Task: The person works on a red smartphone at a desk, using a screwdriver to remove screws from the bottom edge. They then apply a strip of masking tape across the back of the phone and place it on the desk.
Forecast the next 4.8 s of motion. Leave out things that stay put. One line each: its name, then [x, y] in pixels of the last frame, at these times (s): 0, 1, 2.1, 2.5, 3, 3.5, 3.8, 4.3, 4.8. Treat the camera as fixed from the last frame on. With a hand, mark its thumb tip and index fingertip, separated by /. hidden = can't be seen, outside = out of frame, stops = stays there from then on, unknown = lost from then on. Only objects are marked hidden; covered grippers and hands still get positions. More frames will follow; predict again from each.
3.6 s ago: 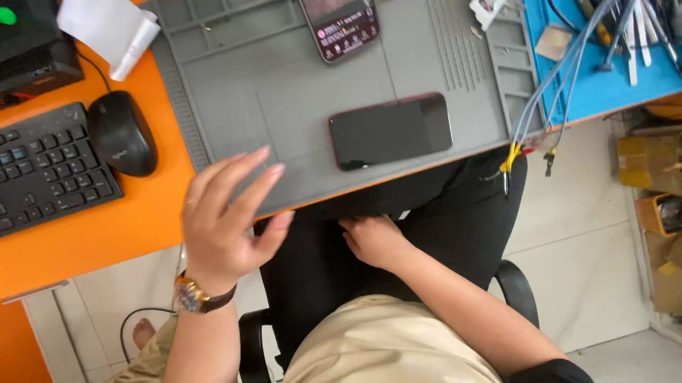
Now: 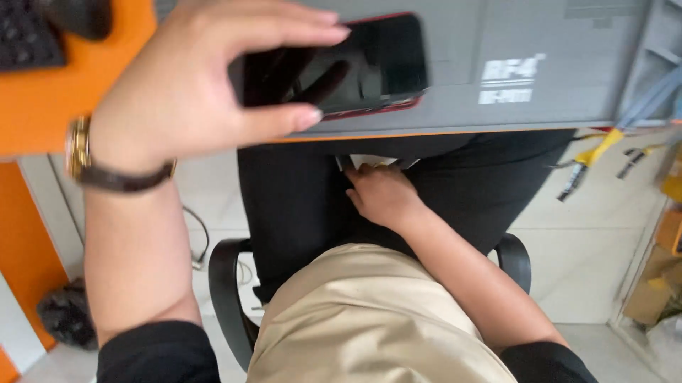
red smartphone: [330, 69] [360, 99] [288, 76] [290, 76] [289, 70] [296, 97] [300, 115] [273, 189] [354, 224]
left hand: [320, 116]/[338, 36] [306, 153]/[221, 29] [278, 105]/outside [293, 93]/outside [303, 75]/outside [257, 103]/[273, 39] [263, 107]/[290, 80] [188, 124]/[181, 112] [343, 231]/[368, 176]
right hand: [350, 193]/[346, 163] [343, 219]/[331, 195] [370, 125]/[355, 24] [368, 114]/[342, 34] [350, 113]/[314, 29] [371, 86]/[370, 70] [324, 120]/[325, 98] [304, 230]/[309, 198] [362, 228]/[391, 236]

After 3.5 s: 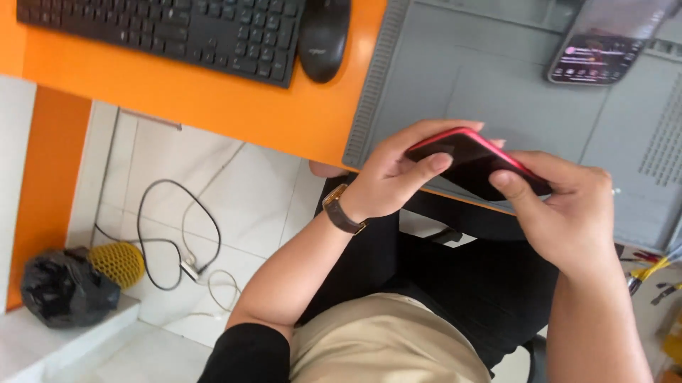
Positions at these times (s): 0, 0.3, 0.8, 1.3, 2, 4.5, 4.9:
red smartphone: [476, 163] [470, 174] [398, 202] [471, 255] [344, 157] [432, 144] [439, 135]
left hand: [449, 158]/[472, 126] [439, 161]/[445, 149] [351, 152]/[364, 144] [474, 261]/[487, 231] [306, 152]/[314, 132] [421, 157]/[417, 135] [430, 141]/[420, 123]
right hand: [497, 171]/[495, 161] [483, 182]/[480, 169] [462, 249]/[448, 231] [469, 268]/[482, 284] outside unknown

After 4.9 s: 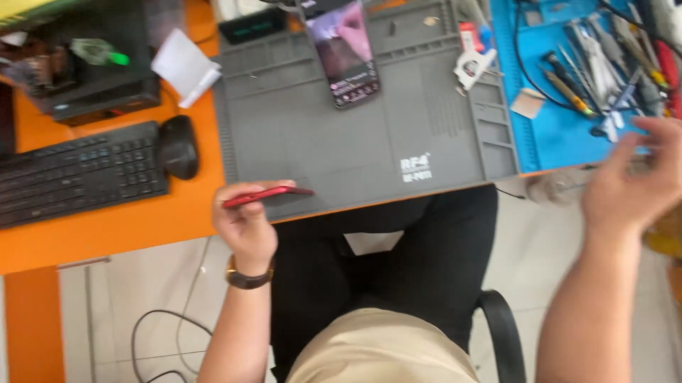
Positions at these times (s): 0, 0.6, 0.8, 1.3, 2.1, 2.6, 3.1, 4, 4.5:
red smartphone: [266, 195] [278, 204] [280, 207] [281, 209] [284, 210] [283, 211] [281, 210] [274, 199] [276, 195]
yellow and olive precision screwdriver: [568, 94] [567, 78] [567, 85] [542, 86] [374, 98] [371, 133] [407, 119] [515, 100] [464, 130]
left hand: [251, 205]/[254, 192] [274, 211]/[281, 198] [276, 211]/[282, 199] [278, 213]/[285, 201] [282, 212]/[285, 202] [276, 219]/[283, 205] [273, 224]/[280, 207] [270, 205]/[272, 193] [269, 202]/[275, 191]

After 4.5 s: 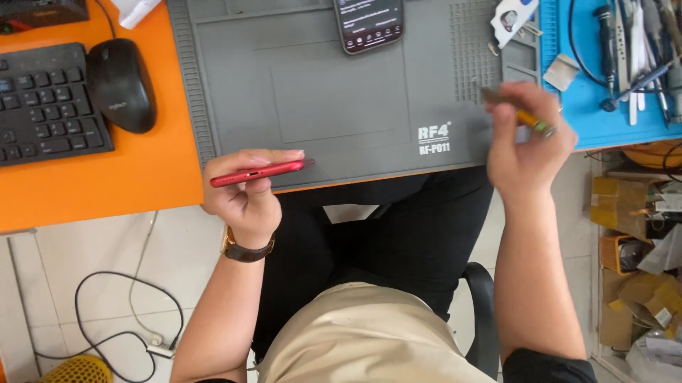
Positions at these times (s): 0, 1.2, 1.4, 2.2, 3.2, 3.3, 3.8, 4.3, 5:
red smartphone: [261, 171] [278, 178] [278, 178] [263, 177] [286, 174] [287, 175] [289, 171] [264, 193] [281, 205]
yellow and olive precision screwdriver: [517, 112] [414, 204] [428, 200] [481, 162] [369, 158] [365, 159] [326, 172] hidden hidden
left hand: [254, 181]/[259, 164] [270, 179]/[273, 165] [270, 179]/[272, 165] [278, 201]/[259, 156] [311, 183]/[294, 165] [311, 183]/[295, 165] [310, 179]/[295, 160] [284, 190]/[292, 173] [269, 221]/[286, 207]
right hand: [502, 106]/[504, 95] [398, 207]/[406, 183] [414, 207]/[421, 183] [453, 169]/[467, 151] [364, 161]/[381, 145] [358, 163]/[380, 148] [267, 210]/[329, 190] [221, 220]/[302, 249] [271, 287]/[278, 295]

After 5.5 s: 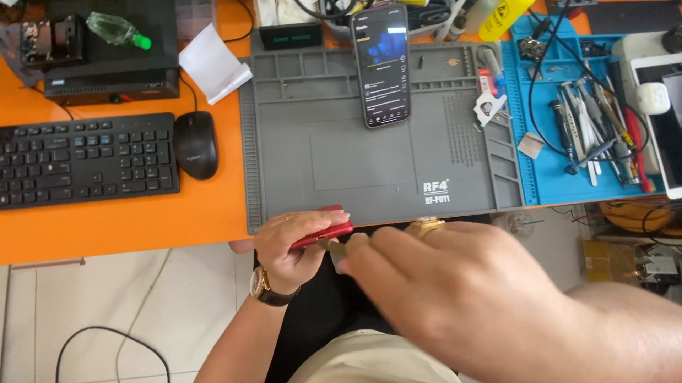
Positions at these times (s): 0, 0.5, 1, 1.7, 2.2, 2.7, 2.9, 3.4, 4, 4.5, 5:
red smartphone: [322, 229] [333, 223] [331, 230] [337, 227] [325, 223] [317, 220] [313, 218] [314, 223] [315, 218] [314, 219] [321, 216]
yellow and olive precision screwdriver: [337, 251] [451, 235] [405, 251] [457, 177] [422, 89] [426, 96] [418, 106] [426, 97] [444, 83] [424, 98] [439, 87]
left hand: [320, 233]/[327, 221] [342, 228]/[336, 226] [338, 231]/[335, 221] [344, 230]/[340, 225] [337, 227]/[335, 228] [321, 234]/[328, 212] [317, 231]/[323, 211] [310, 236]/[320, 213] [311, 232]/[322, 208] [312, 232]/[321, 209] [285, 238]/[304, 212]
right hand: [367, 262]/[378, 276] [444, 237]/[453, 230] [399, 265]/[420, 241] [461, 162]/[447, 160] [395, 112]/[424, 95] [431, 91]/[430, 93] [432, 96]/[428, 100] [402, 108]/[435, 100] [427, 79]/[448, 87] [432, 100]/[420, 97] [436, 76]/[414, 57]

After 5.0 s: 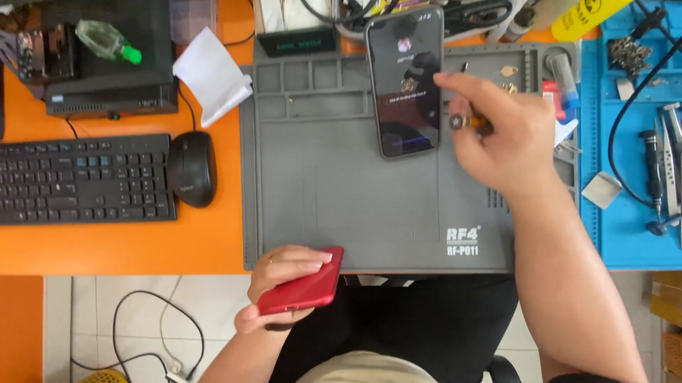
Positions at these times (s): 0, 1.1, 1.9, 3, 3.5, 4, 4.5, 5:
yellow and olive precision screwdriver: [472, 122] [475, 108] [514, 99] [478, 123] [478, 123] [472, 122] [453, 125] [458, 122]
left hand: [261, 309]/[284, 281] [317, 293]/[287, 265] [283, 278]/[289, 264] [290, 285]/[324, 264] [297, 273]/[321, 263] stops
right hand: [470, 106]/[441, 82] [481, 103]/[434, 67] [472, 85]/[508, 109] [462, 95]/[441, 73] [494, 115]/[446, 61] [471, 92]/[444, 63] [468, 114]/[431, 66] [454, 96]/[436, 55]

